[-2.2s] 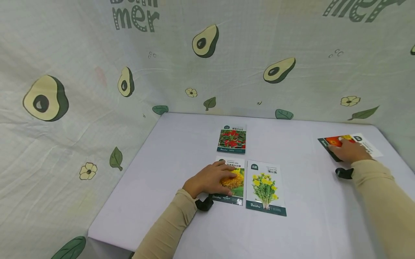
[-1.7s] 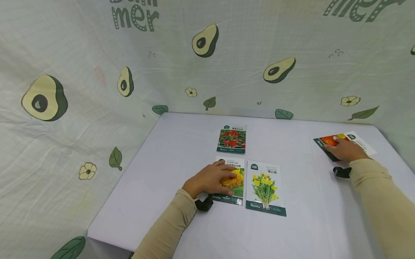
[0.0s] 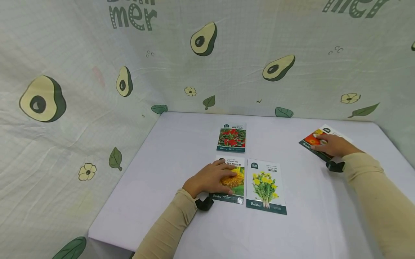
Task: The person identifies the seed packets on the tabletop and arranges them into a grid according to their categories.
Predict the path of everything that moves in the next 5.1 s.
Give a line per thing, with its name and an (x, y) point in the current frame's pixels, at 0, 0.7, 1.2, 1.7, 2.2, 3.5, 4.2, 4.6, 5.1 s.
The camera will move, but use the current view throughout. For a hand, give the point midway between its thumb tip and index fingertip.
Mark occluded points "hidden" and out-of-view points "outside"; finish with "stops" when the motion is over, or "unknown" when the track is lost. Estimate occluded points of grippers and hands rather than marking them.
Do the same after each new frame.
red and orange poppy seed packet: (327, 143) (321, 142) (316, 142) (313, 142) (311, 142) (303, 141) (297, 140) (292, 140) (287, 140)
right hand: (322, 144) (316, 143) (312, 143) (308, 143) (307, 144) (300, 145) (293, 144) (289, 144) (284, 144)

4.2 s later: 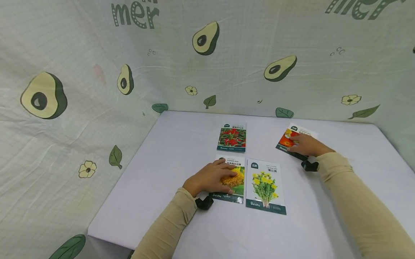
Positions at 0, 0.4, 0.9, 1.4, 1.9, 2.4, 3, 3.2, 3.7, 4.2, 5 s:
red and orange poppy seed packet: (297, 141) (292, 141) (287, 141) (283, 140) (277, 140) (274, 140) (272, 141) (270, 141) (269, 141) (266, 141) (264, 142)
right hand: (293, 145) (289, 144) (284, 145) (279, 144) (275, 145) (271, 145) (269, 146) (268, 146) (266, 147) (263, 147) (260, 147)

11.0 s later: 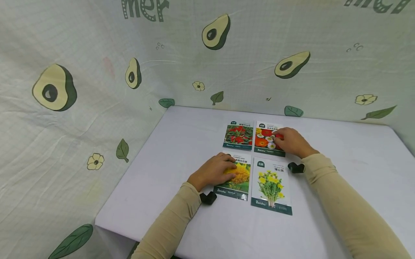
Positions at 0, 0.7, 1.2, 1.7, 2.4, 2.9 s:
left hand: (239, 174) (239, 171) (239, 171) (238, 170) (234, 167) (232, 166)
right hand: (277, 137) (281, 138) (284, 141) (295, 144) (305, 148) (311, 151)

